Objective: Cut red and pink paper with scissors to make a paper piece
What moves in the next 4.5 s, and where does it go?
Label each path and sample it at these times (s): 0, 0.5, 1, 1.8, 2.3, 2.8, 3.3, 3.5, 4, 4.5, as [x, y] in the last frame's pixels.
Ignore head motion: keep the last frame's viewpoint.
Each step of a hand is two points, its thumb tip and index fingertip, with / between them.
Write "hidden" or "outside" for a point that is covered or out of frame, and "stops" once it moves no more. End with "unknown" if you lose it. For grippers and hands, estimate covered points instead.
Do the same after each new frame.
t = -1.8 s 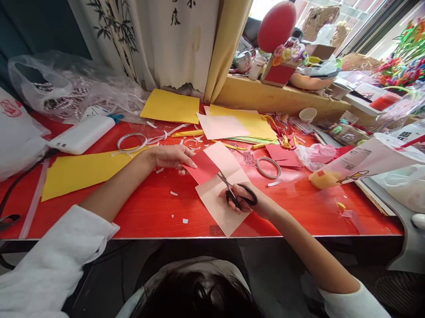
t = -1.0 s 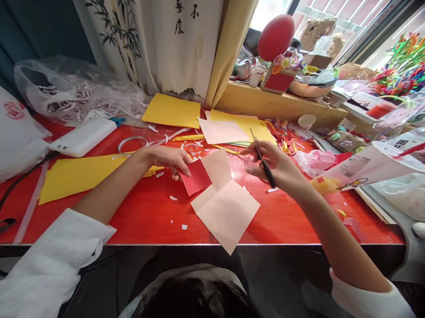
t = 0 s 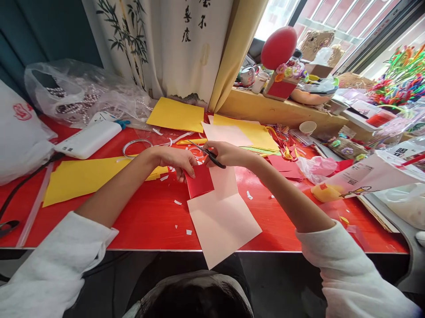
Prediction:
black-handled scissors: [210, 155] [227, 138] [238, 135] [240, 134] [270, 143] [238, 180] [238, 178] [238, 178] [238, 178] [241, 174]
small red paper rectangle: [199, 180] [209, 163] [216, 156] [218, 156] [213, 151] [212, 141] [213, 142] [213, 142] [217, 143] [216, 141]
large pink paper sheet: [222, 215] [223, 193] [225, 188] [228, 187] [224, 181] [234, 166] [236, 165] [236, 165] [239, 167] [243, 161]
left hand: [196, 179]/[191, 176] [207, 161]/[201, 162] [213, 164]/[213, 163] [219, 165]/[219, 155] [215, 158]/[214, 149] [215, 150]/[212, 140] [216, 151]/[213, 141] [216, 150]/[213, 142] [220, 151]/[216, 143] [221, 149]/[218, 140]
right hand: [209, 165]/[205, 157] [223, 154]/[224, 143] [230, 149]/[233, 138] [231, 149]/[235, 137] [253, 146]/[248, 148] [231, 178]/[225, 187] [231, 175]/[226, 186] [231, 175]/[225, 185] [231, 173]/[225, 186] [233, 170]/[233, 186]

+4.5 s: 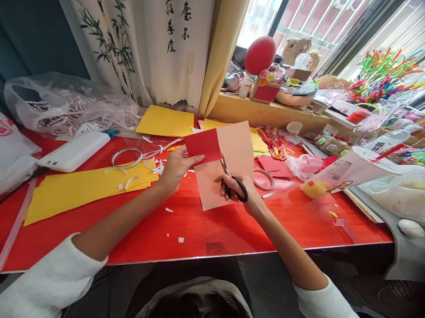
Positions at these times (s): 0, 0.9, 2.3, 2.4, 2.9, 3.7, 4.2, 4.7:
small red paper rectangle: [203, 147] [204, 146] [205, 151] [205, 150] [207, 152] [208, 154] stops
large pink paper sheet: [230, 165] [230, 163] [230, 169] [230, 169] [230, 171] [227, 176] [227, 181] [226, 183]
left hand: [207, 155]/[205, 146] [208, 154]/[206, 144] [211, 159]/[208, 150] [210, 159]/[209, 150] [212, 161]/[209, 154] [213, 164]/[211, 161] [215, 167]/[211, 167] [215, 169]/[211, 168]

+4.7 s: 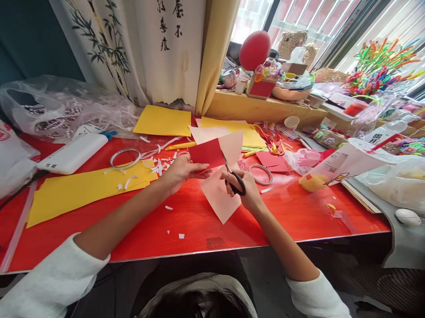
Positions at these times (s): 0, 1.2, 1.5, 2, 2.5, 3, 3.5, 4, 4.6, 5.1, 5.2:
black-handled scissors: [230, 172] [230, 173] [231, 173] [230, 172] [231, 171] [231, 170] [231, 169] [208, 169] [205, 180] stops
small red paper rectangle: [207, 154] [208, 157] [209, 158] [209, 158] [210, 159] [210, 161] [203, 156] [192, 142] [203, 153] [253, 135] [252, 135]
large pink paper sheet: [223, 179] [222, 187] [222, 189] [222, 190] [223, 191] [224, 193] [219, 196] stops
left hand: [212, 165]/[209, 165] [212, 170]/[206, 169] [212, 171]/[210, 170] [212, 172]/[210, 171] [213, 172]/[207, 173] [213, 174]/[210, 173] [204, 165]/[205, 159] [196, 153]/[195, 145] [205, 163]/[203, 153] [194, 150]/[196, 151] [192, 148]/[195, 150]
right hand: [222, 172]/[224, 183] [221, 173]/[225, 184] [221, 171]/[225, 183] [221, 171]/[227, 184] [222, 170]/[227, 183] [224, 169]/[230, 186] [225, 167]/[227, 180] [214, 177]/[215, 159] [216, 155]/[211, 162] [255, 141]/[251, 148] [255, 141]/[251, 148]

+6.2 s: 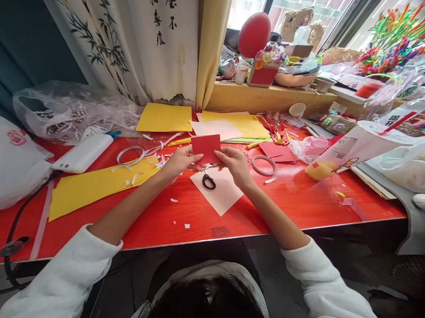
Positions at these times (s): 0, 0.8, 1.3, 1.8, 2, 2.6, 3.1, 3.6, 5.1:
small red paper rectangle: [207, 149] [207, 147] [208, 148] [208, 148] [207, 149] [202, 147] [213, 152] [280, 147] [277, 150]
small pink paper rectangle: hidden hidden hidden hidden [221, 142] [221, 145] [236, 181] [236, 181] [290, 169]
left hand: [207, 157]/[208, 150] [206, 153]/[206, 150] [207, 155]/[207, 151] [207, 155]/[206, 152] [204, 152]/[202, 154] [199, 150]/[196, 152] [210, 152]/[206, 155] [217, 165]/[212, 161] [200, 166]/[197, 163]
right hand: [215, 151]/[213, 153] [217, 149]/[215, 153] [218, 149]/[215, 153] [217, 150]/[215, 152] [217, 149]/[215, 153] [224, 144]/[223, 149] [249, 178]/[250, 175] [287, 149]/[287, 154] [283, 157]/[288, 144]

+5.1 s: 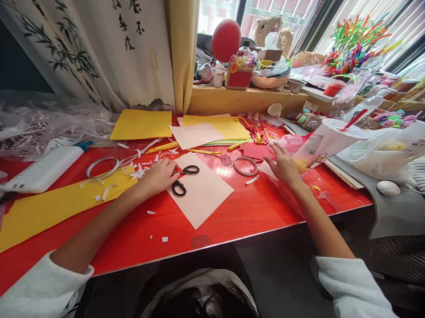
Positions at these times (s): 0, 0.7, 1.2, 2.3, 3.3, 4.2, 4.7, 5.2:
black-handled scissors: [180, 178] [166, 160] hidden hidden [176, 150] [193, 154] [195, 167] [208, 161]
small red paper rectangle: [256, 151] [250, 153] [206, 182] [225, 165] [225, 165] [225, 165] [225, 165] hidden
left hand: [179, 173]/[178, 170] [166, 161]/[163, 162] unknown
right hand: [261, 158]/[265, 145] [256, 143]/[253, 142] [214, 193]/[201, 194] [217, 202]/[206, 193] [182, 171]/[177, 170] [201, 148]/[177, 160] [191, 155]/[176, 157] [205, 153]/[189, 143]

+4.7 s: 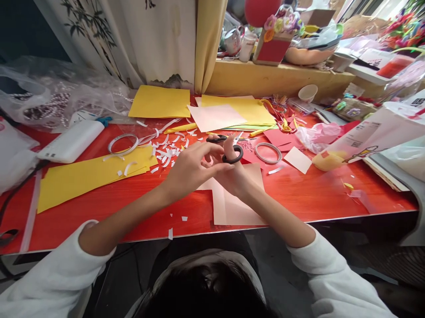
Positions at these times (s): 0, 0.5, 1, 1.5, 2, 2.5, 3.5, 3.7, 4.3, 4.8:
black-handled scissors: [226, 147] [242, 140] [248, 137] [249, 139] [250, 130] [249, 139] [228, 179] [227, 177] stops
large pink paper sheet: [234, 200] [234, 200] [234, 200] [234, 200] [235, 201] [231, 193] [229, 137] [226, 138] [221, 142] [223, 149]
left hand: [233, 166]/[227, 155] [208, 153]/[207, 154] [172, 139]/[174, 140] [147, 200]/[153, 175] [209, 177]/[199, 172] [210, 173]/[201, 172] [203, 135]/[203, 136] [204, 136]/[204, 138] [203, 140]/[205, 142] [204, 142]/[204, 147]
right hand: [221, 133]/[200, 136] [239, 131]/[215, 121] [237, 128]/[228, 128] [227, 140]/[225, 123] [229, 132]/[229, 138] [237, 144]/[233, 161] [216, 185]/[229, 195] [216, 183]/[229, 194] [213, 184]/[229, 194] [212, 184]/[227, 193]

